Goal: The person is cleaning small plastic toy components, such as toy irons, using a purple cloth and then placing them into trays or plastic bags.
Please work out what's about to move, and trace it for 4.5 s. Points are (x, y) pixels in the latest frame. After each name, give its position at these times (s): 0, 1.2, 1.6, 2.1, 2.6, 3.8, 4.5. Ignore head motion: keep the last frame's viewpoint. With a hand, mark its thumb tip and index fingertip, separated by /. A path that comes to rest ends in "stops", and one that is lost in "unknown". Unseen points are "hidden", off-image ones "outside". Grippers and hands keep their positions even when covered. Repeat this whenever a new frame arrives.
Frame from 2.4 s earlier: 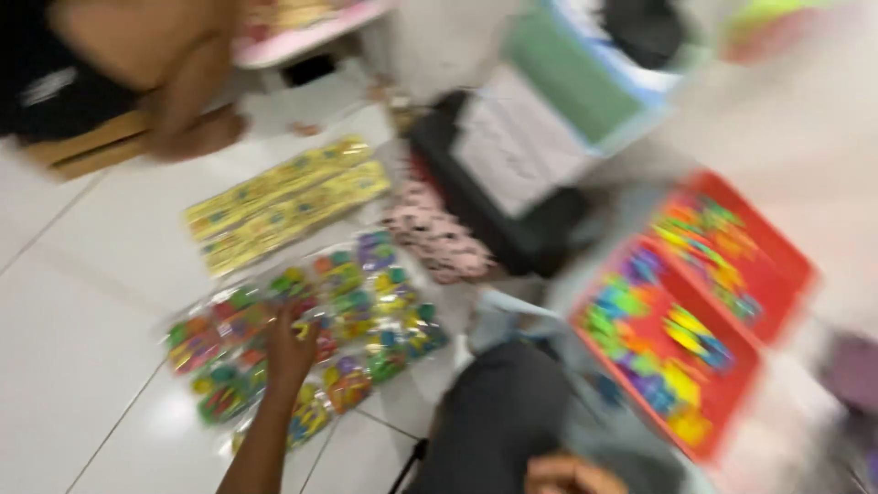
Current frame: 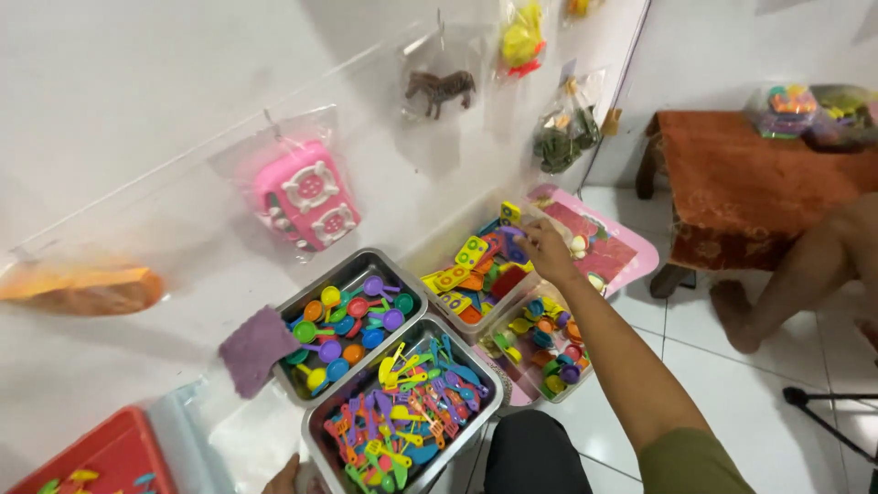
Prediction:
purple toy stove: (513, 243) outside (204, 439) hidden hidden (179, 492) (157, 476)
purple and grey cloth: (258, 350) (282, 308) (300, 334) (306, 428) (317, 419) (334, 394) (331, 436)
left hand: (310, 484)/(291, 455) outside/(158, 470) (155, 443)/(183, 397) (308, 472)/(283, 443) (285, 463)/(255, 435) (139, 490)/(177, 425) outside/(170, 427)
right hand: (517, 237)/(511, 221) (253, 338)/(250, 330) (229, 406)/(225, 388) (236, 493)/(188, 457) outside/(199, 469) (229, 470)/(211, 443) outside/(214, 484)

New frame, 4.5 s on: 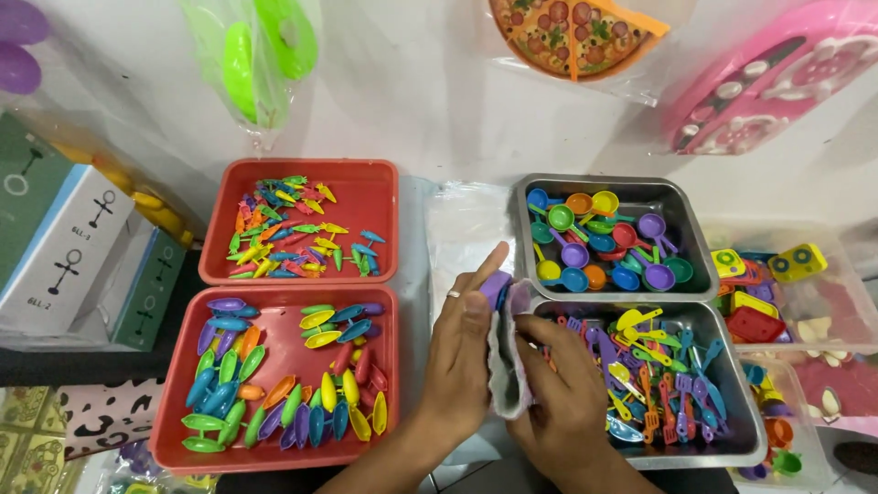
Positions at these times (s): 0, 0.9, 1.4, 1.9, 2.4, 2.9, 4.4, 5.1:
purple toy stove: (495, 295) (528, 307) (476, 287) (478, 288) (444, 292) hidden (463, 373) (469, 361)
purple and grey cloth: (510, 350) (555, 320) (489, 357) (497, 358) (588, 278) (494, 297) (490, 327) (502, 304)
left hand: (475, 299)/(506, 250) (509, 314)/(540, 272) (434, 280)/(490, 240) (441, 283)/(498, 243) (414, 259)/(455, 221) (450, 299)/(484, 262) (432, 267)/(503, 255) (451, 273)/(472, 231)
right hand: (498, 379)/(506, 338) (535, 344)/(553, 303) (487, 374)/(489, 331) (479, 380)/(483, 337) (577, 281)/(586, 270) (496, 367)/(488, 301) (505, 375)/(493, 319) (512, 346)/(500, 307)

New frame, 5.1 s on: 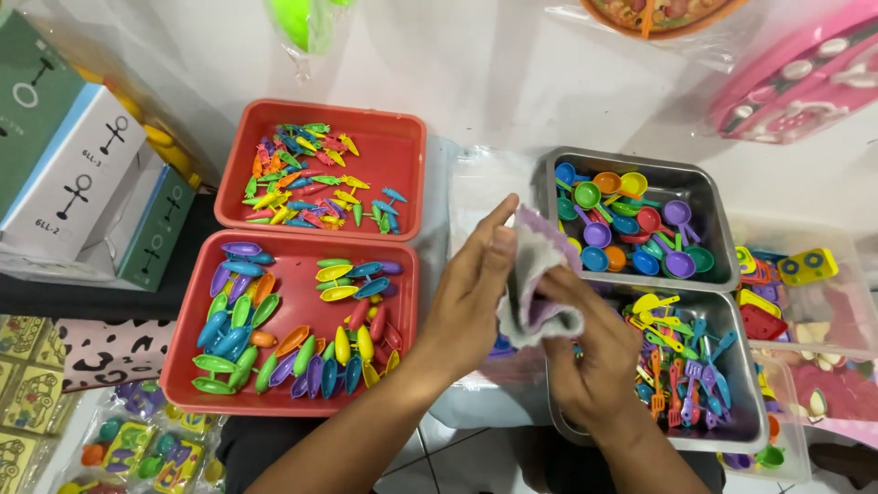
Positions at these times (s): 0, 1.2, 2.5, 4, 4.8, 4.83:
purple toy stove: (502, 338) (457, 267) (469, 252) (507, 293) hidden hidden
purple and grey cloth: (538, 281) (502, 299) (565, 291) (575, 310) (496, 320) (492, 326)
left hand: (496, 241)/(513, 200) (427, 240)/(502, 207) (520, 247)/(516, 232) (559, 303)/(531, 296) (440, 223)/(530, 212) (435, 222)/(529, 211)
right hand: (543, 326)/(535, 284) (503, 362)/(494, 361) (598, 277)/(589, 273) (582, 313)/(584, 270) (485, 362)/(485, 285) (485, 371)/(479, 295)

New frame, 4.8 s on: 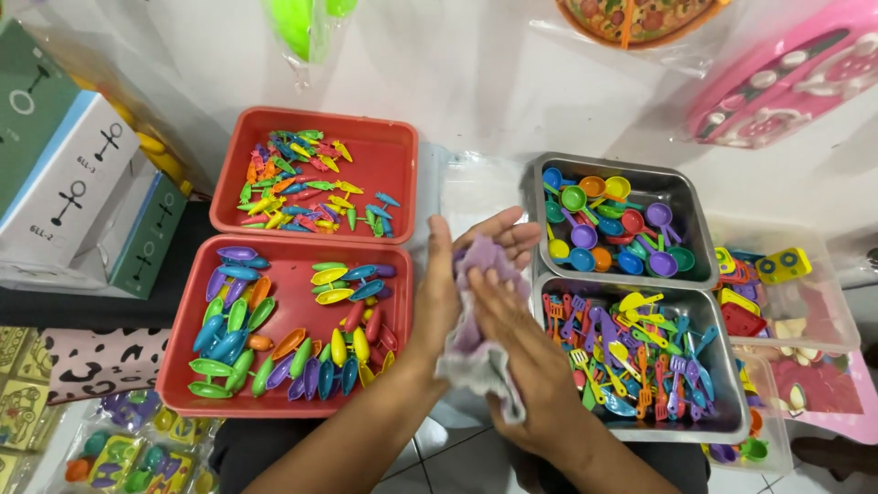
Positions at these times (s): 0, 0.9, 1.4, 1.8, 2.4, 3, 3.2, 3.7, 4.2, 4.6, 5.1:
purple toy stove: hidden (468, 285) (428, 264) (487, 266) (466, 268) (466, 267) (460, 277) (532, 276) (474, 250) (512, 267) (513, 267)
purple and grey cloth: (483, 322) (515, 327) (454, 363) (497, 331) (477, 345) (486, 342) (544, 311) (593, 300) (577, 281) (538, 297) (537, 300)
left hand: (427, 223)/(516, 213) (427, 208)/(483, 194) (354, 217)/(423, 181) (424, 247)/(524, 216) (412, 230)/(491, 201) (417, 222)/(493, 202) (425, 208)/(477, 195) (519, 256)/(470, 188) (443, 222)/(467, 176) (486, 244)/(513, 197) (494, 252)/(530, 212)
right hand: (477, 366)/(470, 292) (517, 362)/(501, 283) (446, 392)/(446, 333) (491, 358)/(489, 296) (476, 376)/(468, 316) (482, 363)/(474, 305) (555, 332)/(552, 291) (540, 314)/(561, 282) (600, 301)/(610, 272) (536, 317)/(532, 285) (527, 330)/(522, 292)

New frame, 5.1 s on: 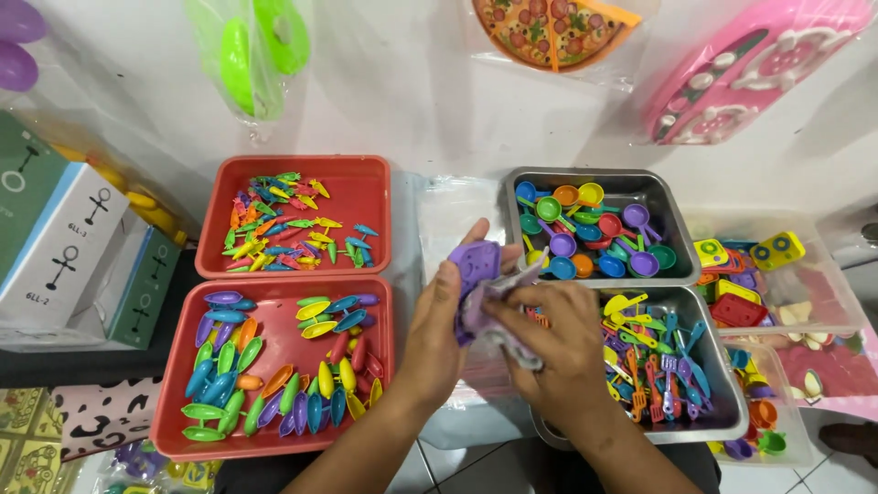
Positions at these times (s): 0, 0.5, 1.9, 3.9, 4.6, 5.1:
purple toy stove: (475, 279) (491, 288) (516, 284) (530, 300) (507, 314) (502, 269)
purple and grey cloth: (505, 307) (520, 312) (530, 350) (578, 294) (559, 310) (520, 305)
left hand: (451, 268)/(489, 225) (470, 273)/(509, 233) (513, 307)/(516, 237) unknown
right hand: (499, 337)/(489, 301) (507, 328)/(505, 294) (527, 328)/(515, 302) (560, 292)/(559, 259) (531, 311)/(537, 282) (513, 312)/(515, 278)

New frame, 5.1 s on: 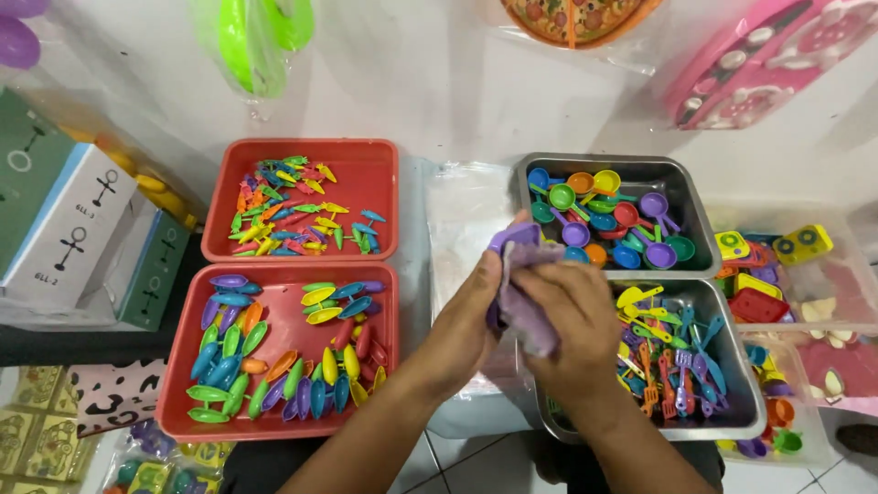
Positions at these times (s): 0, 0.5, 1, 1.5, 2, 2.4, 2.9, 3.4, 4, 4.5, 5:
purple toy stove: (510, 261) (508, 259) (480, 263) (496, 258) (480, 250) (465, 250) (482, 245) (512, 258) (521, 274) (494, 262) (502, 270)
purple and grey cloth: (528, 299) (521, 307) (601, 278) (526, 280) (493, 310) (511, 303) (500, 303) (530, 360) (537, 296) (518, 289) (529, 288)
left hand: (480, 250)/(521, 214) (483, 256)/(517, 211) (454, 237)/(488, 200) (475, 256)/(507, 209) (448, 244)/(491, 195) (438, 237)/(470, 183) (452, 248)/(483, 192) (488, 273)/(523, 209) (500, 267)/(537, 225) (473, 249)/(512, 210) (479, 256)/(518, 211)
right hand: (521, 305)/(524, 270) (506, 324)/(502, 298) (596, 255)/(617, 252) (516, 314)/(501, 281) (484, 329)/(476, 301) (502, 324)/(493, 299) (491, 324)/(486, 293) (531, 329)/(511, 306) (521, 319)/(516, 288) (518, 316)/(505, 286) (509, 314)/(505, 282)

